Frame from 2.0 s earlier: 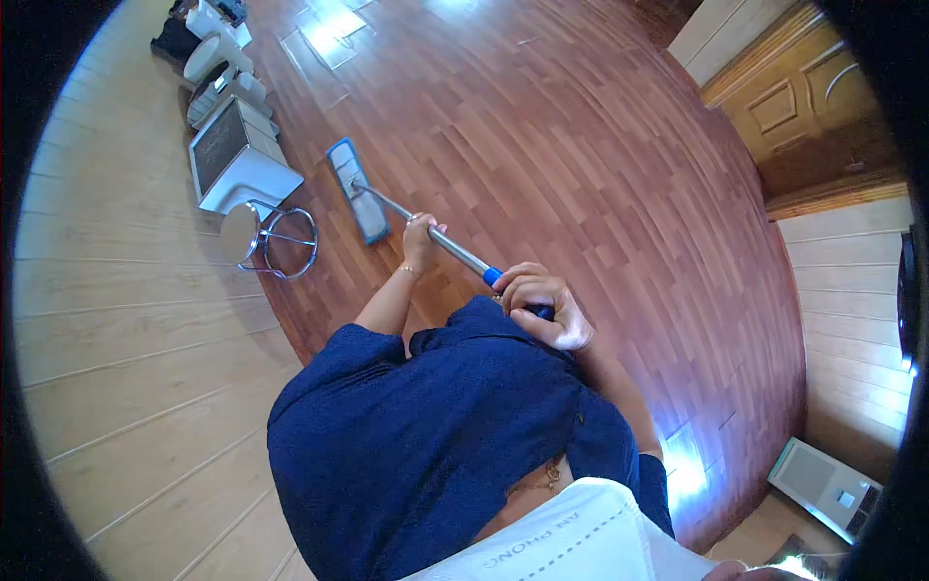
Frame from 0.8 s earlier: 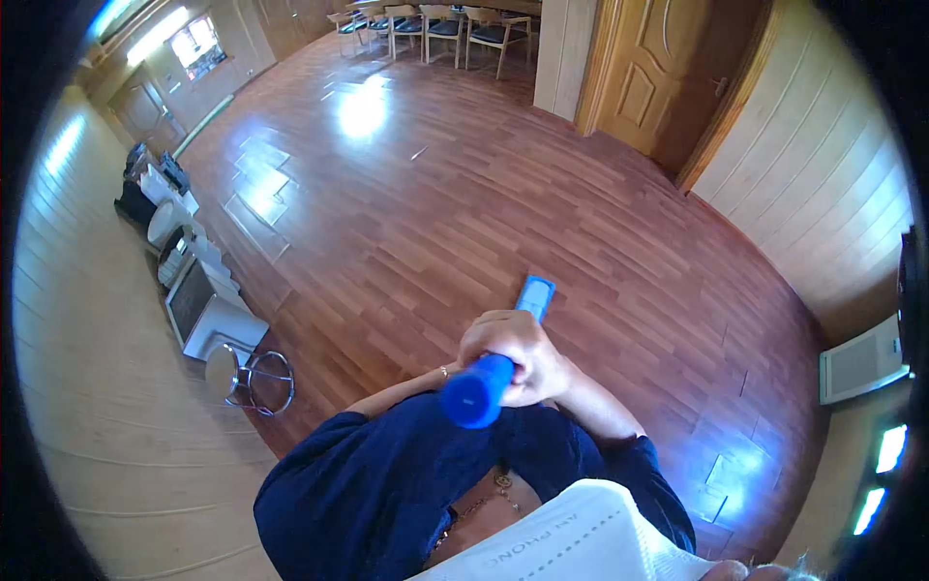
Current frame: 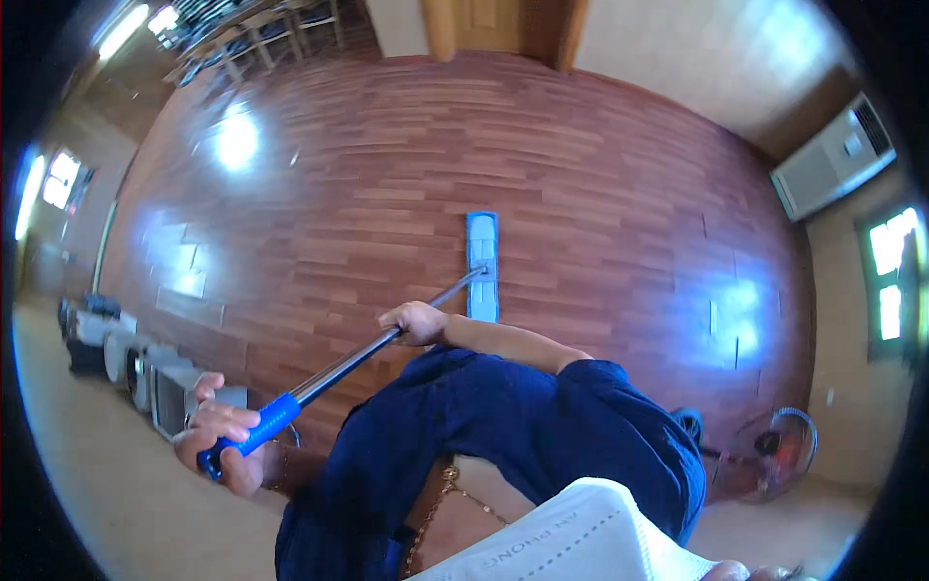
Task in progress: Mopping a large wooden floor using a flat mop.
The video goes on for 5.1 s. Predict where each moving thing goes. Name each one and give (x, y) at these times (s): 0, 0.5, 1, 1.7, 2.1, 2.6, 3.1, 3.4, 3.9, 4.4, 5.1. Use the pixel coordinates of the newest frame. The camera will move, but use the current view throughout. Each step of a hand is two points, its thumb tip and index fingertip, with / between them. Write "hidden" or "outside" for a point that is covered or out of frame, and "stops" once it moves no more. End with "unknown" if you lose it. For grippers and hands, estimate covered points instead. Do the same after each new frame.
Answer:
blue flat mop with metal handle: (399, 328) (457, 305) (373, 339) (385, 349) (405, 329) (397, 334) (282, 479) (327, 531) (397, 470) (421, 386) (435, 418)
left hand: (231, 457)/(215, 433) (276, 387)/(274, 365) (223, 359)/(222, 345) (241, 335)/(243, 321) (276, 332)/(276, 318) (270, 383)/(267, 372) (214, 579)/(197, 575) outside outside (331, 532)/(313, 519) (293, 469)/(289, 462)
right hand: (397, 340)/(400, 331) (439, 309)/(453, 307) (419, 319)/(430, 331) (449, 338)/(452, 355) (461, 317)/(465, 328) (460, 308)/(468, 311) (338, 414)/(349, 411) (362, 456)/(364, 448) (402, 434)/(410, 422) (431, 349)/(449, 345) (481, 376)/(491, 386)

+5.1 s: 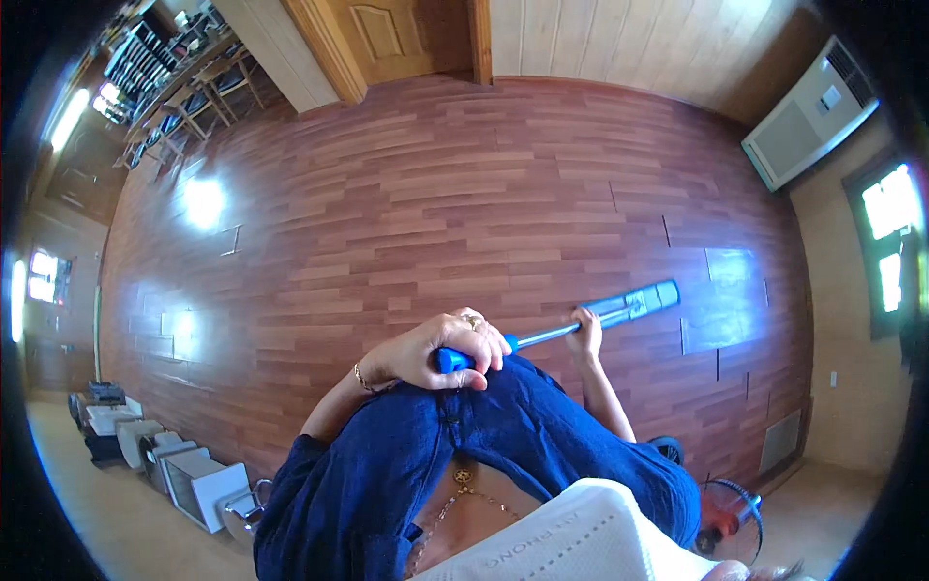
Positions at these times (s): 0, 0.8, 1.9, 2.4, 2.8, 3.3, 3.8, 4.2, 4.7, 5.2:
blue flat mop with metal handle: (566, 330) (507, 255) (452, 245) (366, 286) (295, 348) (284, 341) (325, 250) (421, 199) (413, 163) (333, 154)
left hand: (482, 384)/(480, 374) (520, 363)/(512, 350) (498, 258)/(485, 257) (413, 288)/(410, 288) (331, 337)/(325, 346) (313, 332)/(312, 339) (376, 250)/(370, 259) (481, 231)/(473, 228) (459, 189)/(448, 189) (360, 167)/(360, 168)
right hand: (563, 318)/(574, 323) (504, 264)/(507, 251) (488, 323)/(490, 320) (457, 332)/(462, 298) (328, 345)/(308, 336) (297, 324)/(279, 316) (338, 266)/(353, 259) (468, 241)/(480, 253) (460, 174)/(468, 181) (352, 162)/(355, 156)

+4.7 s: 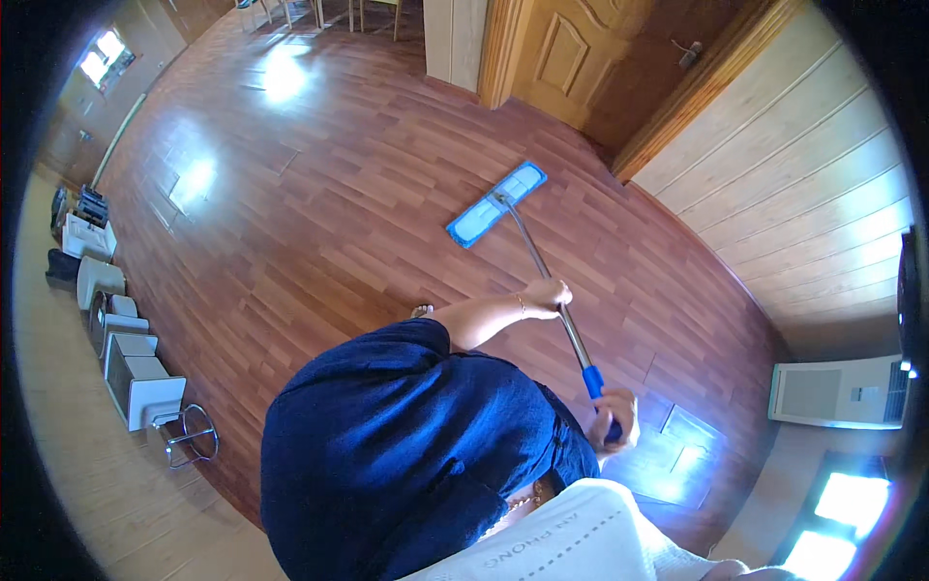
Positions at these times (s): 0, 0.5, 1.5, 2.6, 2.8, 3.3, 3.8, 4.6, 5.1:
blue flat mop with metal handle: (547, 279) (458, 179) (321, 222) (461, 230) (468, 216) (473, 152) (485, 154) (557, 210) (639, 291)
left hand: (566, 313)/(555, 306) (475, 200)/(475, 200) (350, 238)/(345, 238) (496, 255)/(481, 254) (486, 233)/(479, 226) (425, 198)/(425, 165) (434, 162)/(429, 151) (526, 229)/(522, 233) (610, 316)/(618, 304)
right hand: (604, 407)/(603, 410) (485, 247)/(493, 243) (395, 226)/(405, 223) (469, 372)/(495, 341) (426, 312)/(463, 287) (435, 188)/(454, 183) (422, 192)/(421, 179) (517, 225)/(515, 224) (611, 295)/(614, 296)

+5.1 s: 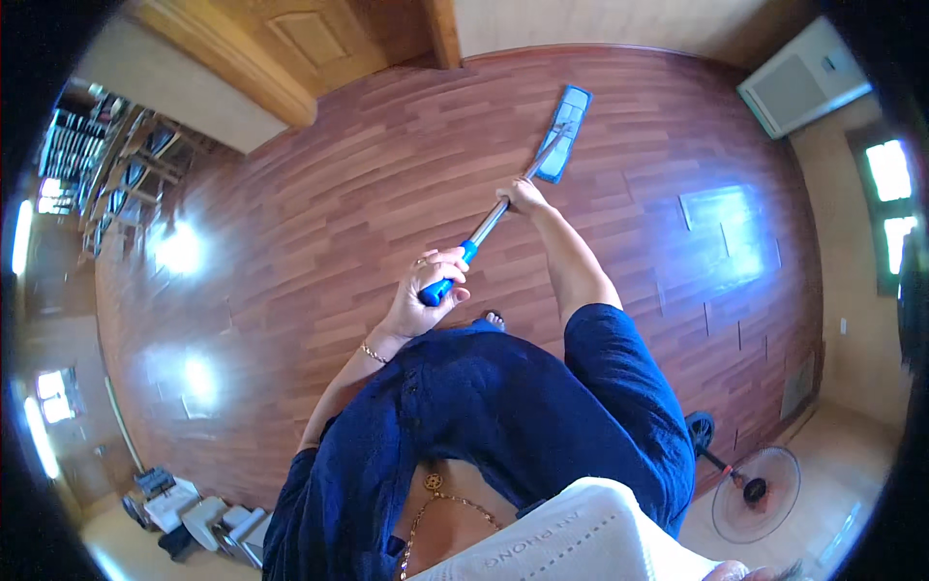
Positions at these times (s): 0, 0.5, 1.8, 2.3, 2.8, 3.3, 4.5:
blue flat mop with metal handle: (508, 200) (579, 256) (536, 242) (533, 238) (507, 270) (430, 242) hidden
left hand: (467, 296)/(460, 284) (500, 320)/(503, 307) (609, 316)/(603, 316) (643, 256)/(619, 269) (510, 393)/(493, 380) (283, 304)/(291, 306) unknown
right hand: (504, 207)/(508, 205) (569, 254)/(573, 255) (503, 274)/(512, 260) (501, 280)/(502, 263) (486, 301)/(492, 295) (449, 264)/(456, 259) (119, 69)/(123, 64)

